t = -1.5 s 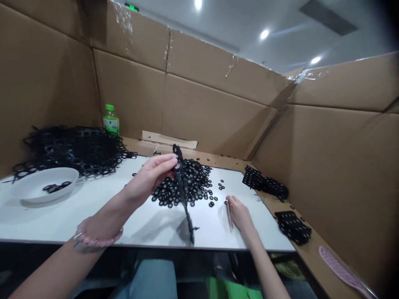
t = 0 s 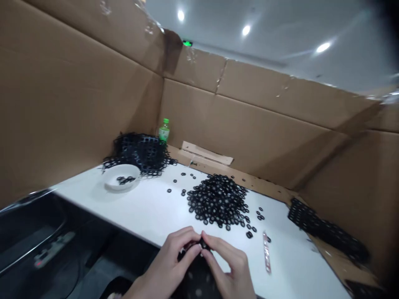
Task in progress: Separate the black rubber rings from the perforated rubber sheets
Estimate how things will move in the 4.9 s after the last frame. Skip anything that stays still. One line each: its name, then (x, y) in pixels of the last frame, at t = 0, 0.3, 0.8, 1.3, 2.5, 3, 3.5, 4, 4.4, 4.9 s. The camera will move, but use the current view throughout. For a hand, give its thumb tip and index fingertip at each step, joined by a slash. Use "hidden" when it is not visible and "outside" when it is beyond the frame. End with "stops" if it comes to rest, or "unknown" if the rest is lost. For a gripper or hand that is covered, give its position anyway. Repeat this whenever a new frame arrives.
black perforated rubber sheet: (198, 276) (211, 266) (199, 251) (203, 260) (205, 252) (200, 257) (198, 247) (200, 253) (199, 273) (192, 254)
black rubber ring: hidden (243, 224) (236, 185) hidden hidden hidden hidden hidden hidden hidden
left hand: (201, 244)/(206, 249) (208, 242)/(204, 257) (200, 222)/(197, 232) (207, 235)/(206, 231) (206, 231)/(205, 238) (195, 229)/(195, 229) (193, 224)/(195, 219) (209, 258)/(205, 257) (205, 251)/(195, 237) (203, 237)/(197, 226)
right hand: (206, 252)/(199, 237) (245, 227)/(235, 227) (234, 190)/(231, 184) (211, 235)/(211, 226) (212, 239)/(209, 231) (241, 187)/(236, 191) (222, 234)/(219, 226) (209, 245)/(206, 244) (241, 185)/(239, 185) (210, 242)/(207, 232)

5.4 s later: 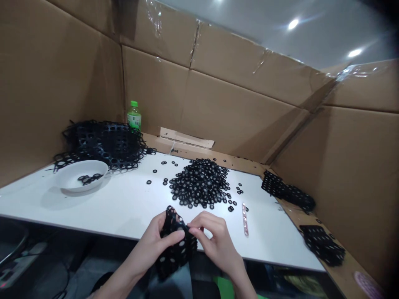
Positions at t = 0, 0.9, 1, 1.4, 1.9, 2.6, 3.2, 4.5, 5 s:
black perforated rubber sheet: (177, 248) (178, 235) (181, 231) (173, 246) (176, 243) (177, 232) (187, 239) outside outside
left hand: (185, 228)/(178, 223) (181, 218)/(176, 214) (182, 216)/(175, 213) (181, 218)/(173, 217) (181, 217)/(171, 215) (178, 198)/(173, 192) (184, 221)/(183, 217) (167, 286)/(172, 255) (149, 277)/(153, 268)
right hand: (191, 228)/(189, 237) (207, 178)/(204, 174) (199, 195)/(195, 191) (185, 224)/(179, 214) (224, 164)/(219, 169) (193, 216)/(187, 199) (205, 196)/(206, 187) (180, 289)/(169, 285) (230, 181)/(224, 179)

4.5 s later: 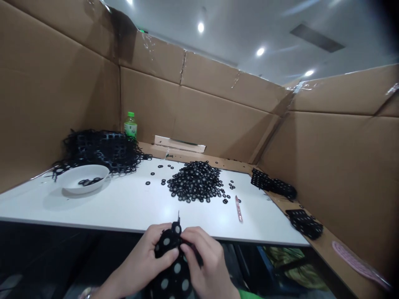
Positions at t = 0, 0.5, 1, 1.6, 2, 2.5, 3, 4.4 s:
black perforated rubber sheet: (171, 267) (157, 262) (154, 249) (159, 273) (157, 273) (174, 277) (213, 245) (217, 258)
left hand: (175, 251)/(177, 230) (161, 239)/(162, 239) (151, 221)/(159, 220) (161, 241)/(166, 235) (156, 237)/(159, 245) (175, 237)/(168, 251) (193, 164)/(191, 168) (218, 225)/(215, 222)
right hand: (187, 246)/(178, 240) (220, 165)/(215, 166) (194, 173)/(189, 172) (166, 240)/(153, 226) (164, 248)/(164, 241) (178, 238)/(178, 245) (229, 213)/(223, 206) (227, 250)/(227, 229)

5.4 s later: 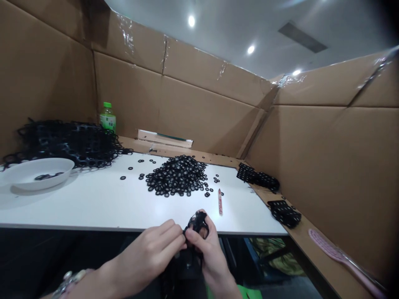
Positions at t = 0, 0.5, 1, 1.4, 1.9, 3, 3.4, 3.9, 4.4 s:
black perforated rubber sheet: (189, 253) (191, 246) (199, 230) (196, 236) (200, 232) (189, 244) (189, 241) (186, 245) (192, 249)
left hand: (182, 251)/(181, 261) (181, 170)/(178, 171) (198, 224)/(195, 214) (188, 227)/(194, 228) (184, 231)/(192, 230) (190, 230)/(195, 227) (163, 183)/(166, 188) (188, 162)/(187, 161) (193, 226)/(188, 236)
right hand: (191, 224)/(198, 212) (210, 212)/(210, 211) (204, 223)/(215, 202) (201, 224)/(215, 203) (202, 220)/(209, 210) (198, 231)/(204, 200) (196, 231)/(210, 199) (192, 253)/(195, 212) (199, 240)/(201, 211)

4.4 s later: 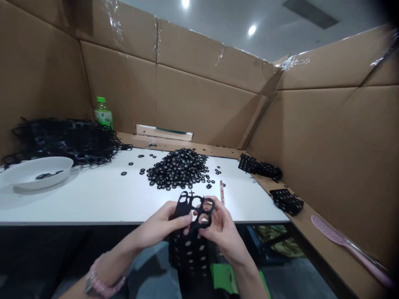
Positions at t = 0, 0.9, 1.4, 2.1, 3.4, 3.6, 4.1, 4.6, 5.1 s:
black perforated rubber sheet: (192, 241) (178, 260) (177, 229) (189, 240) (195, 226) (194, 225) (194, 225) (191, 237) (189, 239)
black rubber ring: hidden hidden hidden hidden (158, 171) (184, 157) hidden hidden hidden
left hand: (193, 218)/(188, 228) (185, 231)/(189, 226) (181, 252)/(192, 249) (179, 162)/(178, 161) (163, 173)/(162, 172) (186, 159)/(186, 158) (190, 172)/(192, 170) (193, 218)/(200, 213) (195, 225)/(200, 222)
right hand: (199, 232)/(201, 203) (185, 240)/(180, 240) (200, 212)/(196, 235) (207, 209)/(207, 209) (220, 203)/(213, 200) (215, 206)/(211, 199) (206, 211)/(208, 202) (202, 218)/(209, 209) (201, 214)/(205, 209)

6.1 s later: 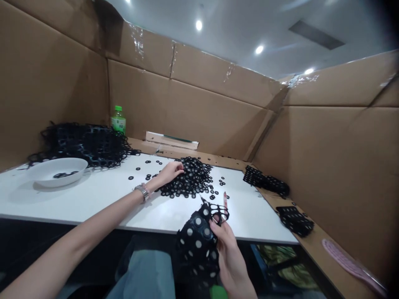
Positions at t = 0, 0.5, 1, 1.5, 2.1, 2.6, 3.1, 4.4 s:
black perforated rubber sheet: (199, 245) (205, 245) (197, 248) (200, 245) (199, 250) (205, 247) (203, 251) (162, 281)
left hand: (186, 171)/(183, 170) (202, 243)/(209, 233) (190, 260)/(188, 263) (148, 222)/(149, 228) (186, 177)/(184, 177) (207, 228)/(202, 226) unknown
right hand: (211, 221)/(212, 215) (210, 226)/(215, 220) (205, 223)/(210, 219) (222, 218)/(226, 220) (217, 229)/(223, 219) (213, 227)/(220, 211) (219, 219)/(221, 218) (242, 239)/(237, 227)

